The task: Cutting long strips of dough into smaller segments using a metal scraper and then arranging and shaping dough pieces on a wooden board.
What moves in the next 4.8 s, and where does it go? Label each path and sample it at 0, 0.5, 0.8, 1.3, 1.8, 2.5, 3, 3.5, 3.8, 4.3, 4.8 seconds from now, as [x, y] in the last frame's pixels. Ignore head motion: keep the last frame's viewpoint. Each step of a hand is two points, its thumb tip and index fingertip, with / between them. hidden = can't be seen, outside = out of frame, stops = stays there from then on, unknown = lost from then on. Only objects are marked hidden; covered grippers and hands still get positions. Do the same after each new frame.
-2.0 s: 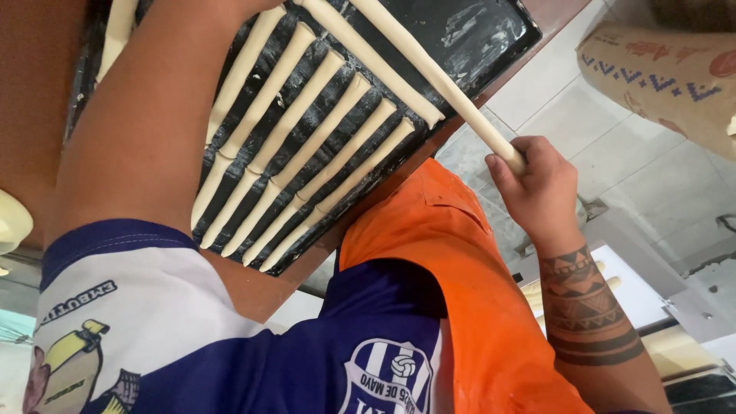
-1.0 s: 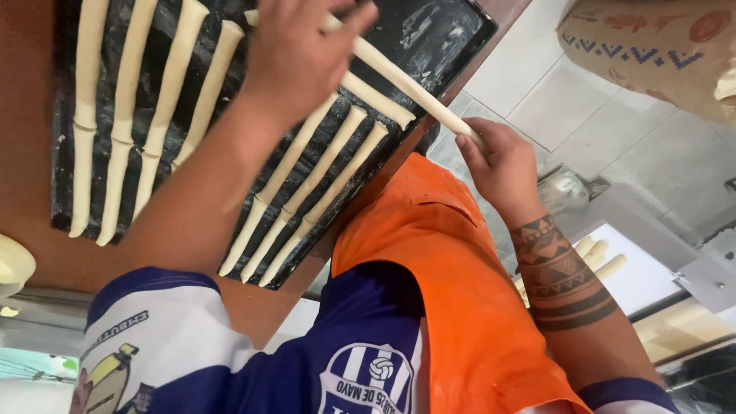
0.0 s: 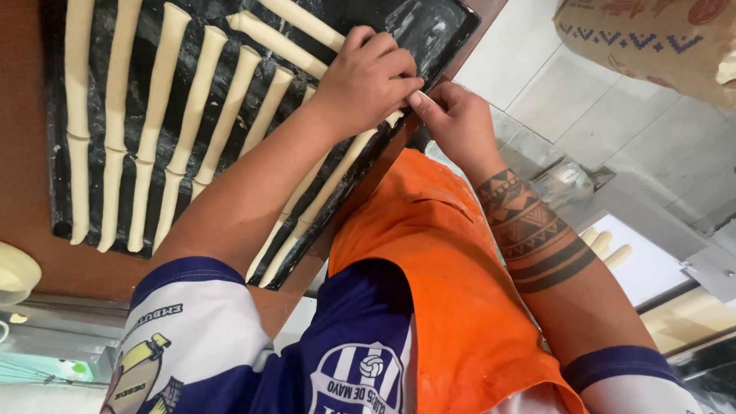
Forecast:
long dough strip: [328, 36] [326, 34] [328, 36] [324, 35] [323, 40] [327, 41] [330, 48] [337, 48] stops
stretched dough strip: hidden hidden hidden [449, 107] [500, 195] [498, 190] [495, 187] [492, 182] [493, 184] [482, 197] [596, 304]
left hand: [418, 86]/[414, 83] [411, 76]/[412, 84] [408, 69]/[407, 83] [407, 66]/[413, 79] [411, 74]/[407, 86] [404, 73]/[424, 77] [398, 80]/[412, 97] [333, 46]/outside [344, 50]/outside [475, 216]/[506, 164] [602, 312]/[604, 294]
right hand: [413, 97]/[435, 119] [415, 95]/[438, 117] [414, 95]/[444, 120] [435, 102]/[461, 129] [492, 192]/[507, 214] [489, 186]/[504, 209] [485, 184]/[504, 205] [484, 177]/[502, 200] [482, 178]/[493, 201] [492, 185]/[488, 178] [564, 325]/[578, 236]

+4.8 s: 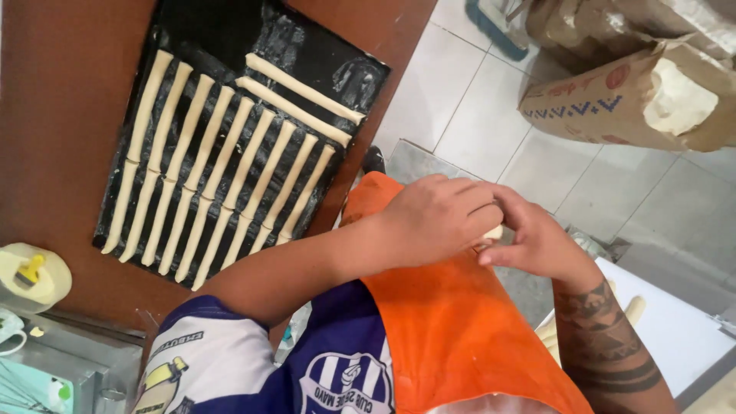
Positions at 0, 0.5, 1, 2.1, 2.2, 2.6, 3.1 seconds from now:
stretched dough strip: [492, 232] [536, 250] [583, 264] [569, 244] [561, 243] [535, 234] [413, 166]
left hand: [494, 235]/[487, 213] [545, 275]/[557, 219] [574, 278]/[560, 262] [496, 251]/[475, 238] [487, 251]/[466, 243] [465, 217]/[453, 226] [343, 163]/[339, 162]
right hand: [474, 260]/[472, 182] [549, 266]/[551, 239] [634, 266]/[638, 271] [638, 267]/[661, 257] [633, 260]/[652, 253] [597, 249]/[607, 242] [468, 194]/[471, 171]

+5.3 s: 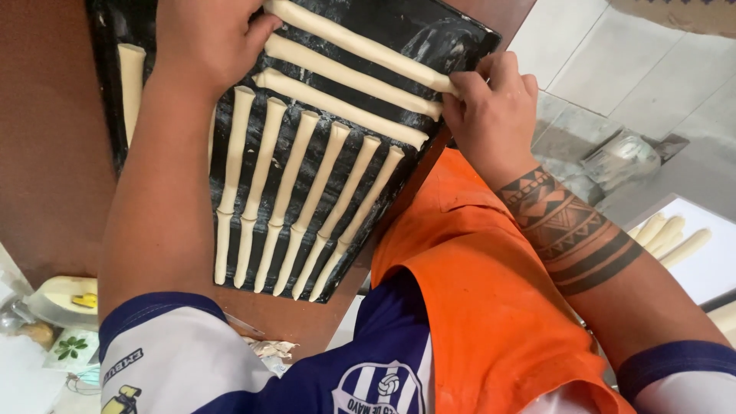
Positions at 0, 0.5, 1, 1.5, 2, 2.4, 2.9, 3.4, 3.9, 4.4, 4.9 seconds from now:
right hand: [456, 86]/[459, 82] [459, 89]/[457, 78] [451, 87]/[463, 88] [454, 114]/[462, 84] [423, 141]/[452, 80] [413, 156]/[429, 96] [516, 173]/[544, 131] [587, 208]/[614, 185] [607, 190]/[619, 165] [578, 162]/[565, 153] [422, 227]/[404, 222]

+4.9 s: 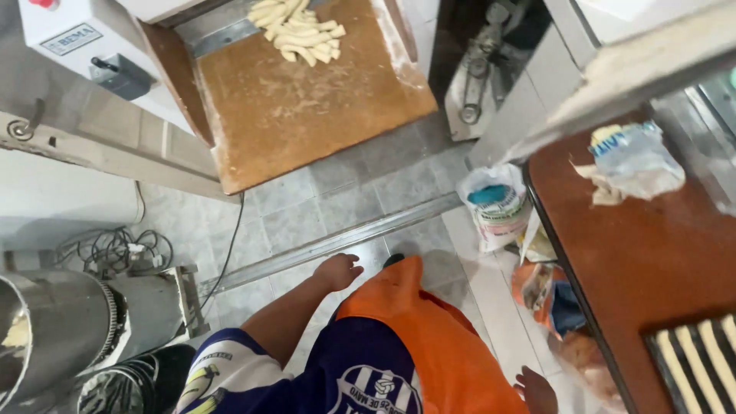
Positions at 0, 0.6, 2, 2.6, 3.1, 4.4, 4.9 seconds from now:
thin dough stick: hidden hidden [342, 61] [345, 101] [352, 100] stops
short thick dough piece: hidden [327, 25] [327, 25] [327, 25] [324, 24] outside [340, 9]
left hand: [363, 268]/[358, 258] [325, 128]/[319, 135] [334, 36]/[323, 32] [322, 80]/[313, 79] [265, 19]/[256, 20] [305, 43]/[287, 21] [331, 89]/[326, 85]
right hand: [513, 370]/[520, 353] [442, 141]/[442, 145] [343, 55]/[345, 44] [357, 85]/[354, 84] [328, 3]/outside outside [340, 18]/[333, 5]

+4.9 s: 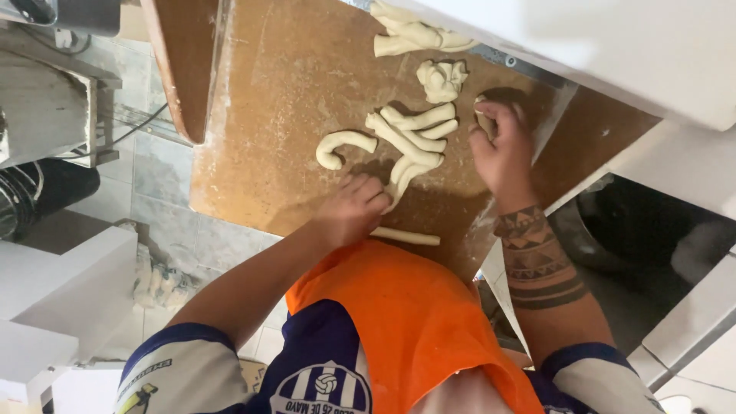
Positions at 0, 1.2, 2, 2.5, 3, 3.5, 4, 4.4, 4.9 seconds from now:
short thick dough piece: [483, 118] [481, 119] hidden hidden [493, 141] stops
bunch of dough pieces: [416, 30] hidden hidden [339, 83] [256, 78] [268, 63] stops
small bundle of dough pieces: hidden hidden [439, 71] [416, 106] [400, 151] [421, 153] [403, 148] [430, 136] [430, 136]
tapered dough roll: hidden hidden hidden hidden hidden hidden [373, 189] [404, 269] [413, 286]
right hand: [472, 132]/[480, 110] [469, 124]/[475, 108] [461, 85]/[463, 71] [445, 126]/[457, 111] [435, 183]/[437, 169] [417, 177]/[433, 140] [457, 152]/[458, 142] [391, 250]/[405, 208] [431, 269]/[434, 245]

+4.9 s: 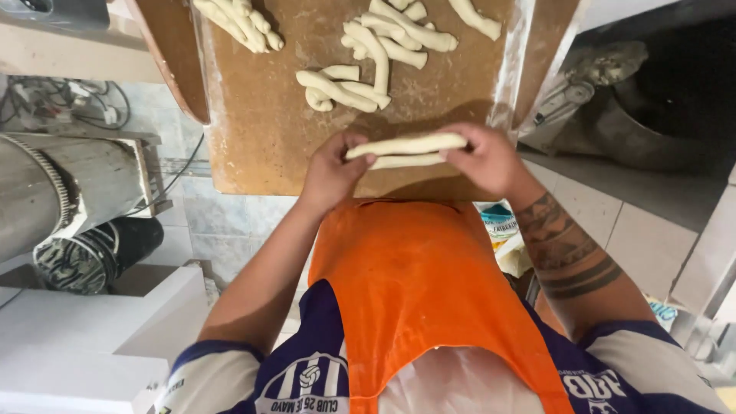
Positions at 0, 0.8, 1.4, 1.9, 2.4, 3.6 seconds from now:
thin dough stick: [405, 161] [380, 177] [278, 183] stops
tapered dough roll: [406, 145] [418, 129] [385, 122] stops
short dough roll: [336, 91] [336, 91] [333, 119] [277, 128] [332, 165] [310, 165]
short dough roll: [366, 93] [366, 93] [334, 132] [288, 134] [340, 147] [416, 77]
left hand: [374, 160]/[365, 140] [374, 170]/[371, 150] [316, 136]/[309, 132] [263, 134]/[274, 132] [334, 182]/[335, 164] [292, 156]/[326, 166]
right hand: [443, 163]/[439, 139] [467, 140]/[478, 124] [418, 133]/[420, 108] [417, 128]/[423, 108] [326, 160]/[335, 144] [371, 153]/[395, 104]

